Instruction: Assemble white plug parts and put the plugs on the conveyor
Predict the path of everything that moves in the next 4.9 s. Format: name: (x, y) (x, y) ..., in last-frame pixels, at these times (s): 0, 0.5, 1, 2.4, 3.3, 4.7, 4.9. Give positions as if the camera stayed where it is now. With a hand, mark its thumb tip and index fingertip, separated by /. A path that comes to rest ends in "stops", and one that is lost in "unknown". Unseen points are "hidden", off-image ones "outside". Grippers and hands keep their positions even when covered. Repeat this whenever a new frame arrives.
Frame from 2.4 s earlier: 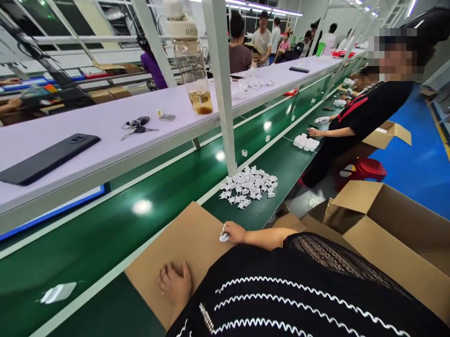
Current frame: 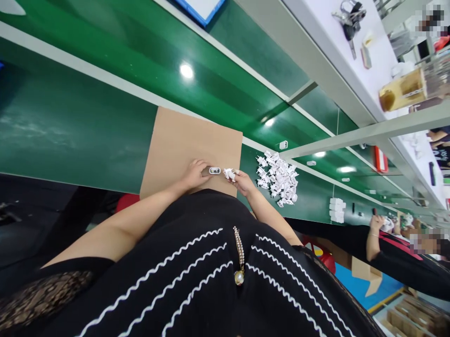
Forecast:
white pronged plug cap: (229, 174) (222, 170) (219, 171) (226, 174) (228, 172) (168, 81) (168, 81)
white charger housing: (214, 170) (214, 171) (215, 172) (215, 174) (218, 173) (171, 87) (171, 87)
white charger housing: (283, 144) (283, 144) (283, 144) (283, 144) (283, 144) (283, 144) (220, 111)
left hand: (213, 174)/(213, 167) (215, 173)/(215, 169) (215, 174)/(216, 170) (219, 179)/(218, 175) (231, 173)/(222, 174) (218, 114)/(209, 105) (222, 118)/(218, 114)
right hand: (226, 176)/(228, 173) (225, 175)/(218, 170) (222, 174)/(219, 175) (229, 179)/(225, 173) (224, 171)/(230, 177) (261, 153)/(261, 150) (257, 152)/(258, 150)

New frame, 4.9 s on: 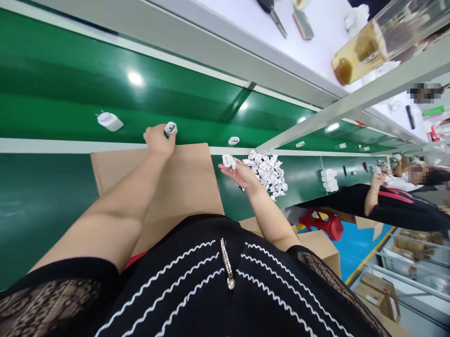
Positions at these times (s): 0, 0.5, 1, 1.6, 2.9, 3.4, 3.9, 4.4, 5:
white pronged plug cap: (229, 161) (202, 186) (192, 187) (193, 187) (121, 124) (75, 117) stops
white charger housing: (170, 128) (184, 197) (179, 197) (182, 196) (117, 128) (86, 121) stops
white pronged plug cap: hidden hidden hidden hidden (242, 166) (231, 165) (212, 187) (195, 186) (192, 186)
white charger housing: (233, 140) (233, 140) (233, 140) (233, 140) (233, 140) (160, 134) (193, 183) (195, 185) (193, 187)
left hand: (177, 134)/(172, 130) (195, 193)/(194, 185) (195, 191)/(195, 185) (196, 191)/(196, 184) (134, 134)/(123, 127) (166, 145)/(156, 128) (194, 185)/(193, 179) (195, 189)/(196, 183) (194, 189)/(196, 183)
right hand: (227, 162)/(228, 158) (207, 186)/(200, 185) (198, 189)/(196, 190) (199, 190)/(195, 189) (250, 168)/(246, 164) (234, 168)/(232, 162) (211, 183)/(212, 180) (206, 186)/(199, 185) (200, 187)/(199, 187)

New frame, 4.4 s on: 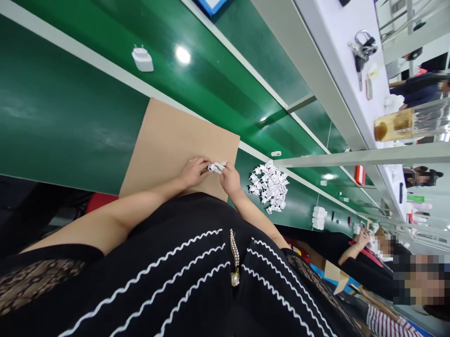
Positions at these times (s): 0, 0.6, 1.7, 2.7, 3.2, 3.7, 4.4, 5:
white pronged plug cap: (219, 168) (216, 166) (198, 98) (157, 67) stops
white charger housing: (212, 168) (211, 167) (196, 99) (162, 75) stops
white pronged plug cap: hidden hidden hidden (257, 177) (257, 199) (247, 218) (250, 229) (248, 238)
white charger housing: (276, 154) (276, 154) (276, 154) (243, 153) (207, 176) hidden hidden hidden
left hand: (212, 171)/(213, 166) (211, 171)/(213, 166) (196, 103)/(189, 98) (238, 155)/(236, 151) (203, 178)/(202, 171) unknown
right hand: (222, 173)/(216, 169) (218, 171)/(215, 171) (253, 181)/(254, 177) (255, 178)/(255, 176) (260, 212)/(244, 188) (257, 234)/(239, 209) (261, 237)/(241, 240) (256, 245)/(239, 252)

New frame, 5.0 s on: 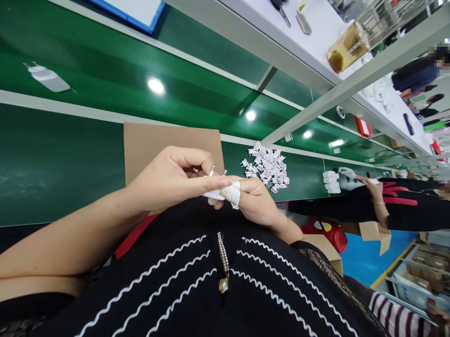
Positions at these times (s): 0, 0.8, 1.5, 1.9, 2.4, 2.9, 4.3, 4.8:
white pronged plug cap: (217, 191) (211, 182) (215, 175) (217, 156) (193, 153) (177, 160) (193, 91) (193, 91)
white charger housing: hidden hidden hidden (199, 171) (198, 173) (195, 173) (170, 102) (170, 102)
left hand: (229, 179)/(206, 187) (223, 158)/(210, 188) (207, 178)/(209, 169) (198, 168)/(194, 151) (200, 179)/(193, 169) (199, 176)/(197, 172) unknown
right hand: (220, 191)/(216, 209) (221, 181)/(213, 202) (215, 182)/(224, 158) (217, 161)/(218, 160) (213, 169)/(212, 163) (205, 175)/(200, 172) (244, 171)/(242, 161) unknown

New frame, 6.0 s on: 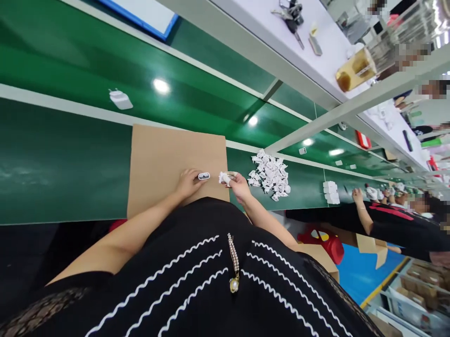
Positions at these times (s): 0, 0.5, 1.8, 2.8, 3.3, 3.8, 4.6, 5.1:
white pronged plug cap: (224, 178) (212, 177) (205, 177) (256, 172) (256, 209) (251, 241) (243, 195) (242, 198)
white charger housing: (203, 176) (200, 176) (200, 177) (285, 188) (321, 263) hidden (250, 213) (241, 207)
left hand: (206, 179)/(204, 175) (206, 180)/(205, 175) (205, 180)/(205, 176) (259, 152)/(249, 159) (252, 197)/(251, 188) (249, 262)/(290, 255) (239, 191)/(234, 179) (240, 196)/(237, 182)
right hand: (222, 178)/(225, 172) (217, 180)/(213, 178) (207, 179)/(207, 179) (253, 167)/(249, 182) (251, 225)/(252, 226) (254, 257)/(267, 260) (248, 208)/(248, 217) (244, 206)/(248, 216)

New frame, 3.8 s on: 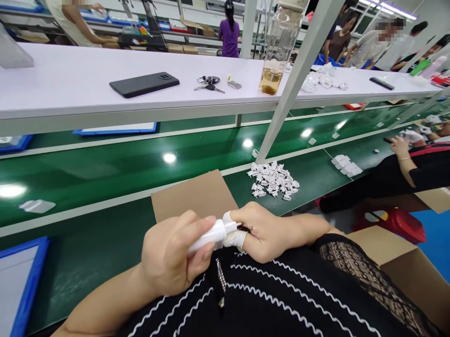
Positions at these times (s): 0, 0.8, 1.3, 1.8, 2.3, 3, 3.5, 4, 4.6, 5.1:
white pronged plug cap: (225, 229) (218, 202) (221, 205) (217, 202) (219, 208) (179, 174) (153, 177) stops
white charger housing: (207, 237) (198, 205) (203, 207) (199, 205) (211, 213) (177, 177) (157, 179) stops
white pronged plug cap: hidden hidden hidden hidden hidden hidden (240, 173) (234, 200) (220, 205) (221, 205)
white charger housing: (255, 154) (255, 154) (255, 154) (255, 154) (255, 154) (255, 154) (210, 142) (211, 202) (206, 208) (206, 207)
left hand: (207, 235)/(223, 217) (199, 198)/(202, 193) (206, 202)/(206, 194) (202, 201)/(202, 192) (216, 215)/(213, 208) (186, 174)/(174, 169) (214, 166)/(212, 166) (218, 213)/(217, 207) (220, 210)/(218, 206) (221, 210)/(219, 206)
right hand: (231, 240)/(239, 237) (223, 209)/(224, 216) (223, 210)/(228, 216) (215, 209)/(220, 215) (224, 208)/(224, 215) (254, 179)/(252, 178) (241, 173)/(238, 172) (232, 200)/(231, 195) (225, 206)/(219, 204) (222, 207)/(222, 207)

